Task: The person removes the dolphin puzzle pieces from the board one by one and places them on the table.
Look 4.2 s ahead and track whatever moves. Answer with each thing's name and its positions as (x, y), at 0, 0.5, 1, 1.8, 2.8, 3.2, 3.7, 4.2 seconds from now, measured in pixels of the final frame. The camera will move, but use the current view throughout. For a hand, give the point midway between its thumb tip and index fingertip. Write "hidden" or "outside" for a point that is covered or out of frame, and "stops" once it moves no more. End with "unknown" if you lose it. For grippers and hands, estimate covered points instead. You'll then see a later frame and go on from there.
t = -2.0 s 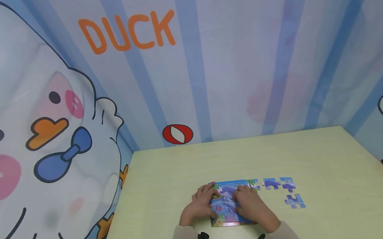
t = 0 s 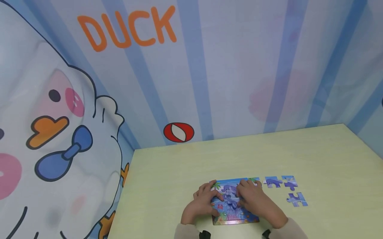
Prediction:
purple jigsaw piece with dolphin body: (230, 194) (231, 195) (242, 192) (257, 194) (273, 196) (276, 200) stops
right hand: (234, 195) (232, 193) (242, 191) (256, 193) (271, 195) (274, 197) stops

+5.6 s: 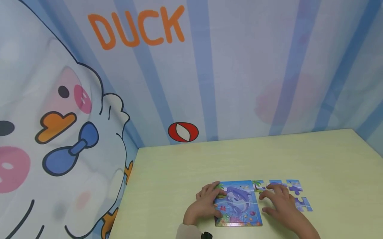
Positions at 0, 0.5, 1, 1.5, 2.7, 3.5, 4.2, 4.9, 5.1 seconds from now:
blue jigsaw edge piece with waterline: (226, 204) (226, 204) (226, 204) (226, 204) (225, 203) (231, 199) (240, 201) (251, 206) (256, 207)
right hand: (255, 199) (240, 199) (230, 198) (226, 199) (225, 195) (233, 194) (241, 195) (253, 200) (256, 200)

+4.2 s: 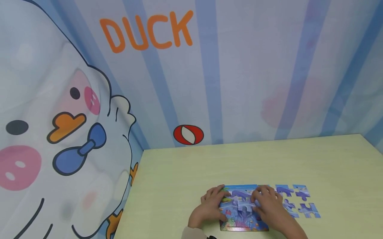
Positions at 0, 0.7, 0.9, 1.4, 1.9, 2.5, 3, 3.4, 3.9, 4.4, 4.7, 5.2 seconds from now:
blue jigsaw edge piece with waterline: (245, 206) (257, 211) (262, 212) (271, 212) (272, 211) (272, 211) (272, 212) hidden hidden hidden hidden hidden
right hand: (247, 200) (259, 204) (263, 205) (270, 205) (272, 203) (271, 203) (269, 205) (256, 209) (253, 211) stops

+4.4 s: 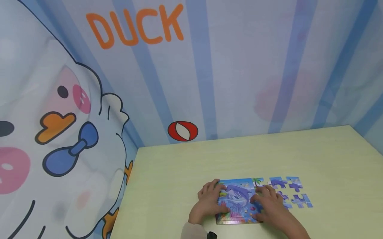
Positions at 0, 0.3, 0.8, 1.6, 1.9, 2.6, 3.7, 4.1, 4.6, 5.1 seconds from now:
blue jigsaw corner piece with red fish: (251, 212) (251, 211) (250, 209) (248, 208) (250, 207) (263, 206) (286, 210) (296, 214) (306, 219) (313, 222)
right hand: (246, 204) (247, 204) (247, 205) (245, 203) (247, 203) (259, 202) (279, 205) (288, 209) (298, 212) (303, 217)

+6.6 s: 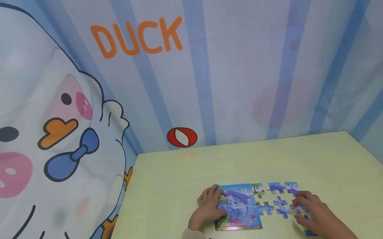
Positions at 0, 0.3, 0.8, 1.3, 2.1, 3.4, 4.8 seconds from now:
right hand: (284, 206) (275, 201) (263, 197) (252, 201) (236, 207) stops

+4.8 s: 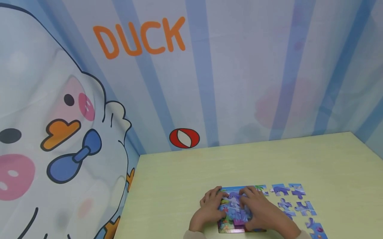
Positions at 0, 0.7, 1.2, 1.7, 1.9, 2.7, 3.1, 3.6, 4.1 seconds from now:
jigsaw edge piece with purple coral: (239, 216) (250, 217) (259, 222) (269, 226) (273, 229) (286, 233) (292, 235) (295, 234) (295, 232)
right hand: (239, 210) (248, 210) (258, 215) (264, 219) (266, 221) (277, 225) (282, 225) (287, 225) (287, 224)

